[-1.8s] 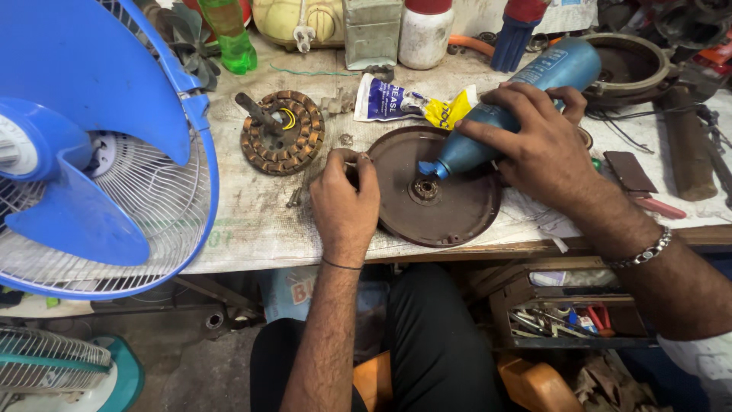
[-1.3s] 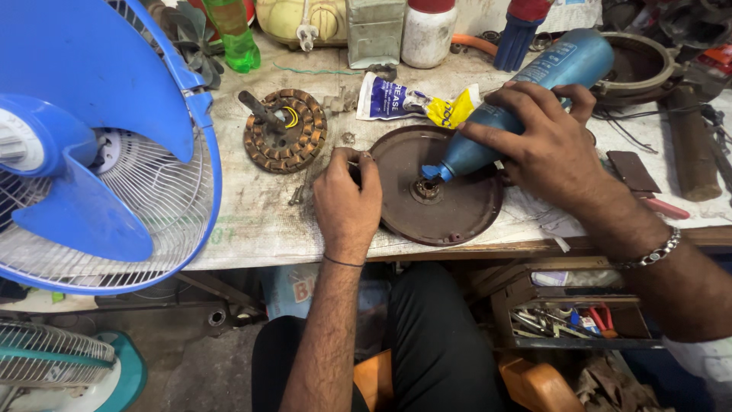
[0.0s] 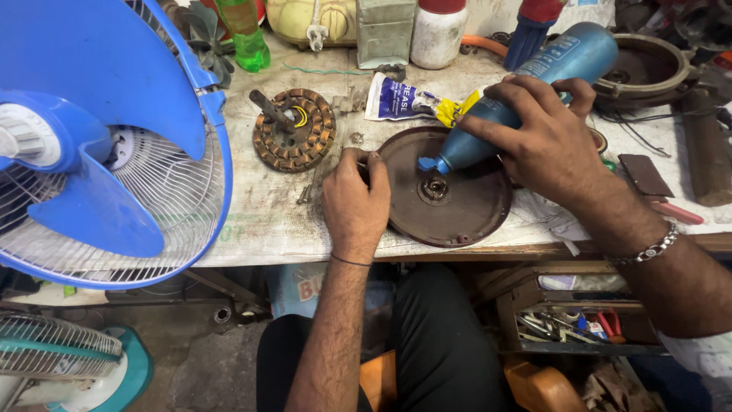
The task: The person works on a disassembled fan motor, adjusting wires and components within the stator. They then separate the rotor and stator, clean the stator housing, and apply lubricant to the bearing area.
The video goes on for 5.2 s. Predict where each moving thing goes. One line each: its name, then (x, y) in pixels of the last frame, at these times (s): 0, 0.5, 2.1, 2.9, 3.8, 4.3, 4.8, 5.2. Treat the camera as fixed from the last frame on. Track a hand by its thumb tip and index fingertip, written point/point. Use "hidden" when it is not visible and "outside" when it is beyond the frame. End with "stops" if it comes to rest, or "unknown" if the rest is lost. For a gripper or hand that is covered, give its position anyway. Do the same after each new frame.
blue plastic oil bottle: (526, 97) (539, 98) (492, 25) (494, 3) stops
blue and yellow grease pouch: (423, 104) (423, 104) (423, 104) (423, 104) (419, 102) (412, 92) (402, 120) (360, 109)
left hand: (375, 155)/(371, 165) (375, 155)/(371, 165) (369, 157)/(365, 167) (365, 156)/(360, 164) (368, 145)/(360, 154) (374, 147)/(361, 143) (423, 84)/(417, 88) (349, 70)/(376, 92)
right hand: (503, 159)/(465, 131) (517, 161)/(480, 131) outside outside (459, 106)/(485, 104) (458, 83)/(473, 75) (465, 131)/(478, 119) (439, 173)/(442, 141)

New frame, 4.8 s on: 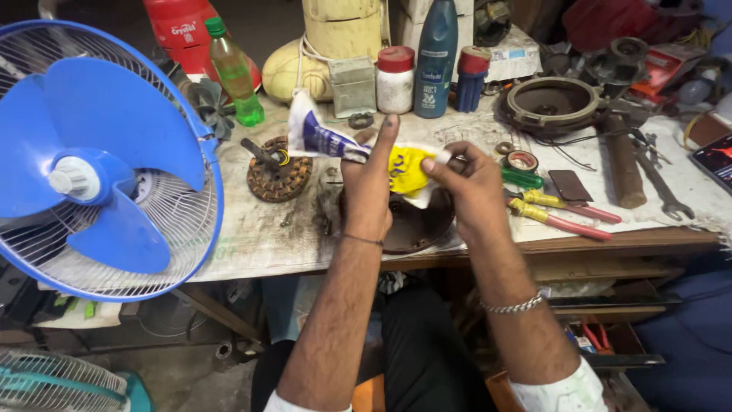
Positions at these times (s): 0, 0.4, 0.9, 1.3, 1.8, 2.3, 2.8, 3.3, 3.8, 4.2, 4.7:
blue and yellow grease pouch: (368, 156) (340, 149) (315, 144) (312, 142) (317, 140) (319, 137) (315, 136) (343, 127) (380, 120) stops
left hand: (388, 126)/(386, 130) (330, 120)/(356, 136) (304, 117)/(324, 127) (301, 114)/(319, 122) (308, 113)/(323, 119) (310, 112)/(321, 115) (305, 112)/(317, 116) (351, 116)/(356, 117) (308, 91)/(357, 117) (346, 171)/(318, 173) (346, 195)/(341, 185)
right hand: (430, 163)/(441, 152) (412, 199)/(413, 172) (401, 212)/(396, 170) (405, 214)/(397, 169) (405, 213)/(397, 170) (405, 210)/(400, 171) (408, 211)/(401, 166) (482, 174)/(485, 133) (485, 172)/(485, 132) (486, 170)/(481, 132) (449, 193)/(418, 179)

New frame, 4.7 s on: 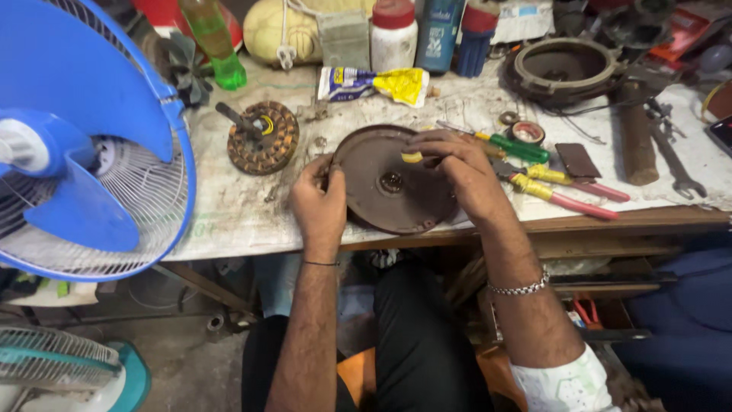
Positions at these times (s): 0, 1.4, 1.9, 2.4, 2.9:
right hand: (446, 166)/(414, 150) (437, 192)/(390, 172) (432, 198)/(387, 183) (436, 191)/(394, 175) (438, 187)/(402, 174)

